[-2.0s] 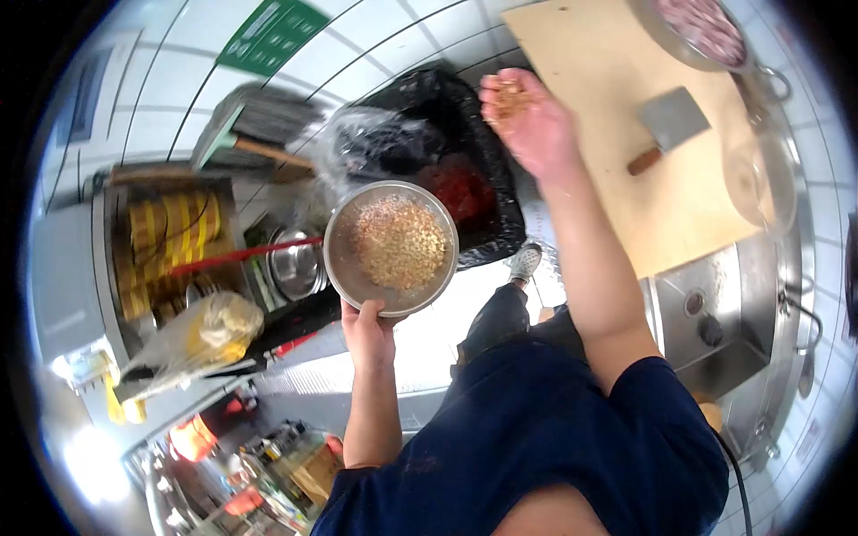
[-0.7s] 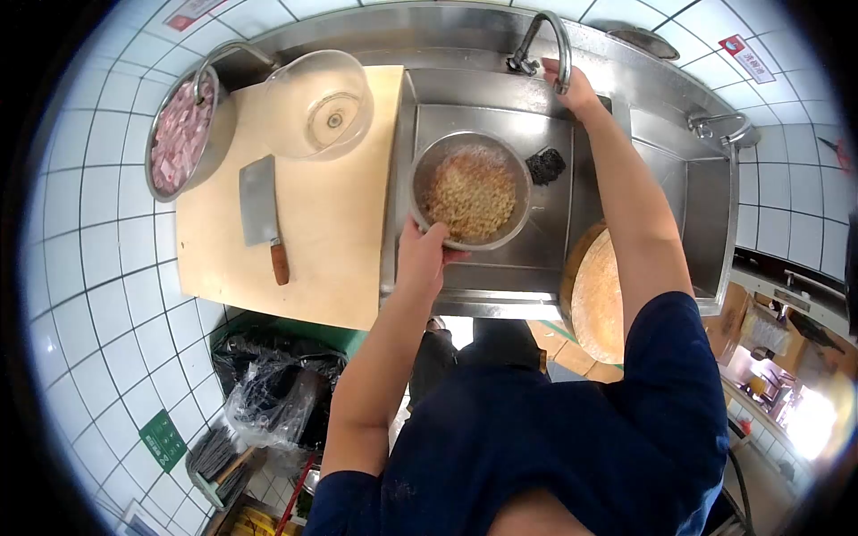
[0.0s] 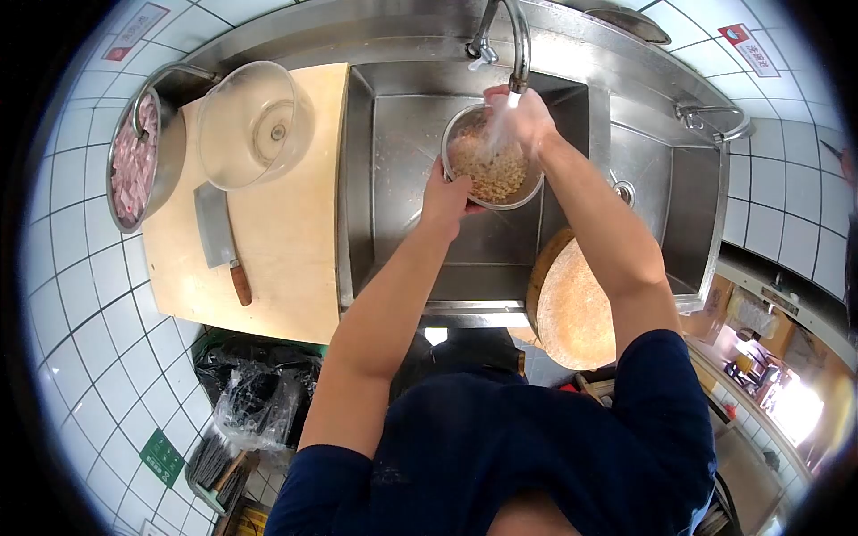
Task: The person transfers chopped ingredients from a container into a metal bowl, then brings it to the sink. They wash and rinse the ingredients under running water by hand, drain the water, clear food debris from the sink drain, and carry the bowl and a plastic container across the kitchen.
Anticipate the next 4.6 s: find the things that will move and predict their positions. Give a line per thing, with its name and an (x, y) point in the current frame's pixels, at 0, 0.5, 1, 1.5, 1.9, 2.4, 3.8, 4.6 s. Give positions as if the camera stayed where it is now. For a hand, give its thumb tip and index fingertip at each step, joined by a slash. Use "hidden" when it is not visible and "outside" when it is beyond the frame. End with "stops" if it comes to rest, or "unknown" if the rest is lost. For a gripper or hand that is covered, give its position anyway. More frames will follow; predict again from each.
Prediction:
metal bowl of chopped ingredients: (492, 157) (494, 160) (488, 160) (474, 157) (496, 165) (515, 155) (501, 165) (448, 180)
left hand: (469, 183)/(456, 154) (470, 186)/(458, 154) (462, 188)/(448, 153) (453, 188)/(440, 162) (469, 193)/(462, 166) (489, 180)/(483, 151) (474, 191)/(467, 166) (423, 217)/(414, 190)
right hand: (488, 103)/(487, 105) (490, 101)/(478, 109) (505, 134)/(497, 130) (493, 145)/(487, 145) (485, 120)/(481, 124) (516, 87)/(511, 92) (477, 61)/(465, 61) (515, 110)/(513, 107)

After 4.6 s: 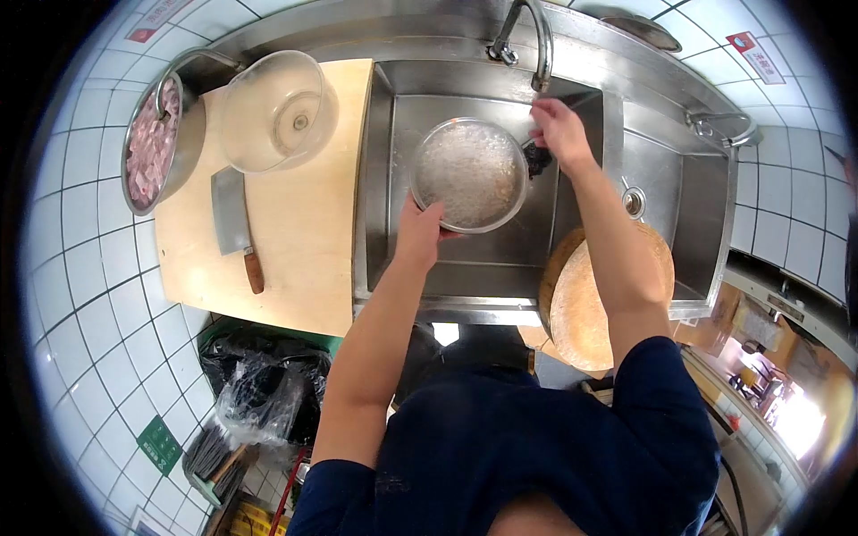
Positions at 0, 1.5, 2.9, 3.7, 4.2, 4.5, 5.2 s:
metal bowl of chopped ingredients: (468, 174) (432, 199) (450, 211) (437, 193) (443, 191) (446, 189) (451, 187)
left hand: (443, 209)/(434, 183) (403, 245)/(397, 212) (412, 250)/(410, 219) (407, 235)/(401, 203) (412, 235)/(404, 199) (416, 232)/(407, 197) (417, 231)/(409, 192)
right hand: (533, 109)/(532, 108) (525, 166)/(507, 157) (535, 132)/(533, 126) (550, 184)/(531, 163) (539, 163)/(516, 150) stops

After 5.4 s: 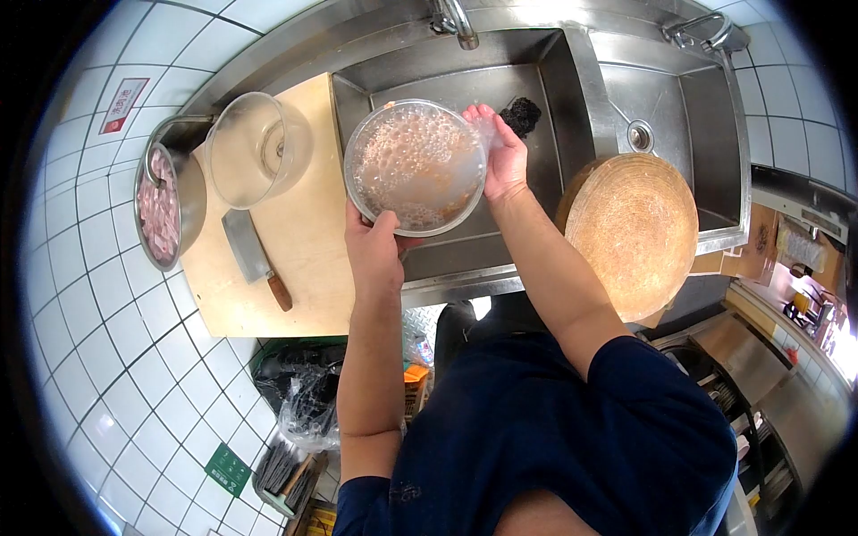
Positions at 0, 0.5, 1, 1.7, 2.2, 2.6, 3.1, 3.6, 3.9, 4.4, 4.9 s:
metal bowl of chopped ingredients: (416, 167) (415, 166) (413, 164) (414, 161) (412, 159) (412, 158) (411, 156) (411, 153) stops
left hand: (393, 218)/(377, 184) (393, 216)/(376, 180) (392, 213)/(373, 178) (391, 210)/(372, 175) (389, 206)/(371, 171) (389, 206)/(370, 169) (389, 203)/(364, 165) (389, 200)/(360, 161) (390, 197)/(359, 159) (391, 193)/(358, 153) (392, 192)/(355, 153)

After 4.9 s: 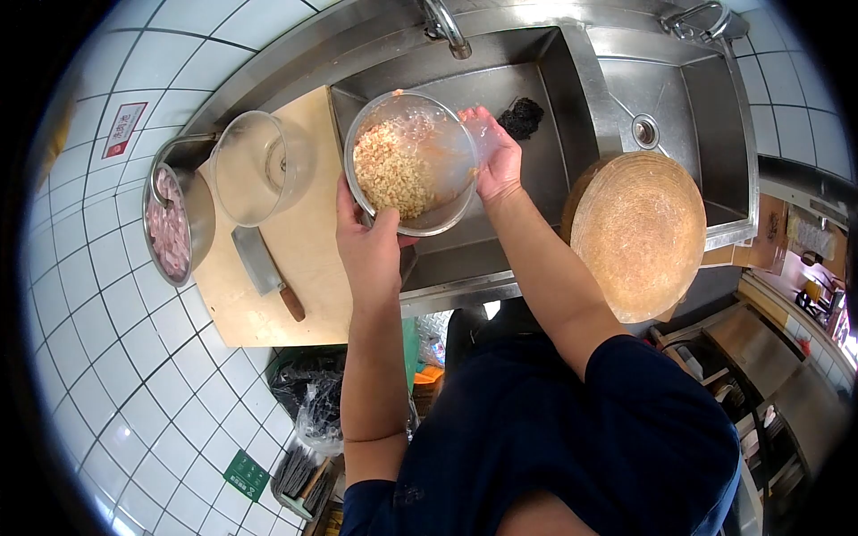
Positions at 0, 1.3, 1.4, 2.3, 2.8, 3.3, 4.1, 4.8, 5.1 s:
metal bowl of chopped ingredients: (410, 163) (410, 164) (409, 164) (399, 164) (395, 165) (387, 170) (351, 248) (320, 376) (336, 448)
handful of food scraps: hidden hidden hidden (469, 138) (464, 138) (461, 142) (465, 151) (349, 241) (232, 467)
left hand: (392, 209)/(354, 171) (393, 215)/(345, 177) (394, 215)/(345, 177) (388, 214)/(334, 183) (383, 215)/(329, 185) (375, 222)/(328, 190) (348, 304)/(330, 276) (338, 408)/(323, 393) (361, 466)/(347, 457)
right hand: (494, 118)/(479, 110) (493, 121)/(481, 114) (493, 122)/(482, 114) (487, 126)/(478, 119) (484, 129)/(470, 116) (481, 133)/(465, 121) (468, 134)/(463, 139) (339, 226)/(335, 238) (219, 466)/(225, 470)

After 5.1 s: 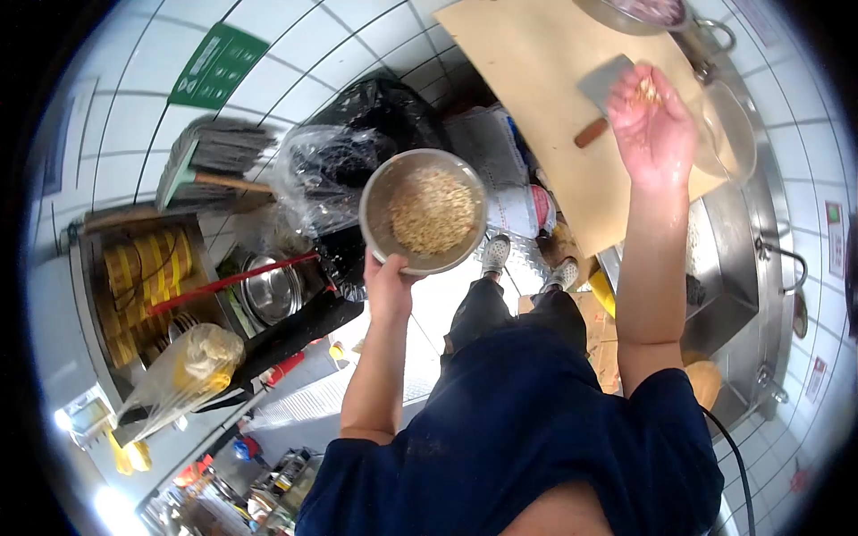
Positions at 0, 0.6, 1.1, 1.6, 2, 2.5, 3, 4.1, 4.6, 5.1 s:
metal bowl of chopped ingredients: (424, 212) (314, 274) (469, 181) (680, 245) (687, 275) (703, 290) (700, 292) (709, 276) (709, 277) (707, 293)
small faucet handle: (761, 251) (761, 251) (761, 251) (761, 251) (739, 253) (729, 252) stops
left hand: (403, 260)/(389, 230) (316, 320)/(299, 303) (437, 232)/(425, 195) (663, 248)/(660, 228) (677, 273)/(673, 256) (694, 286)/(692, 273) (690, 287)/(690, 275) (698, 277)/(700, 261) (699, 278)/(700, 265) (698, 290)/(698, 278)
right hand: (662, 78)/(643, 73) (389, 218)/(378, 197) (588, 191)/(586, 179) (723, 275)/(723, 273) (728, 257)/(729, 251) (719, 272)/(712, 271) (727, 263)/(717, 265) (713, 280)/(711, 281) (726, 275)/(722, 271) (738, 263)/(731, 259)

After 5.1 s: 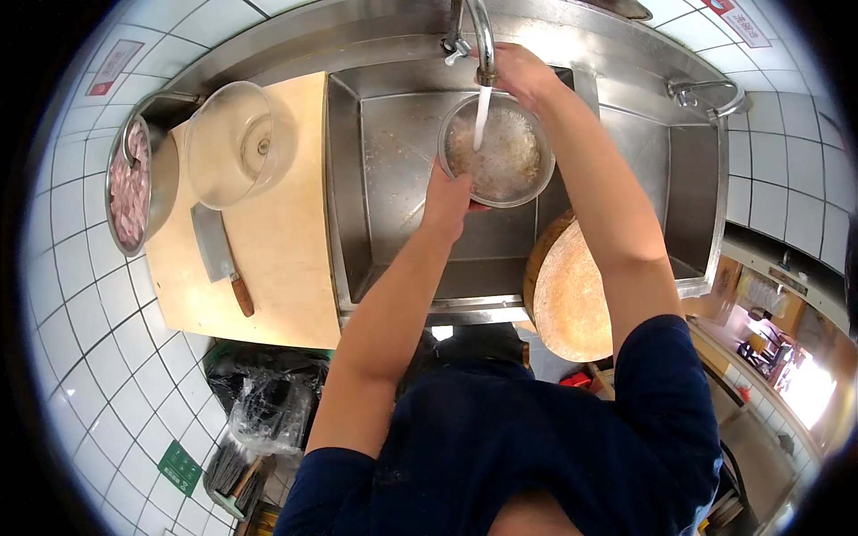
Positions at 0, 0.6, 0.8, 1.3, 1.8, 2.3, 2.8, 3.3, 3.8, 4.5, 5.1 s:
metal bowl of chopped ingredients: (496, 149) (483, 156) (466, 158) (398, 177) (382, 196) (375, 192) (379, 193) (383, 188) (392, 201) (393, 191) (389, 178)
left hand: (472, 178)/(462, 151) (461, 191)/(448, 160) (444, 197)/(427, 166) (385, 230)/(365, 192) (366, 254)/(347, 216) (364, 251)/(341, 212) (370, 255)/(347, 214) (386, 249)/(365, 214) (317, 226)/(347, 211) (358, 248)/(353, 200) (375, 244)/(350, 194)
right hand: (478, 51)/(469, 58) (491, 35)/(472, 36) (509, 49)/(498, 47) (490, 152)/(480, 144) (469, 140)/(492, 118) (459, 175)/(452, 160) (470, 160)/(478, 140) (433, 217)/(434, 186) (460, 193)/(450, 176) (492, 147)/(459, 139) (500, 149)/(478, 136)

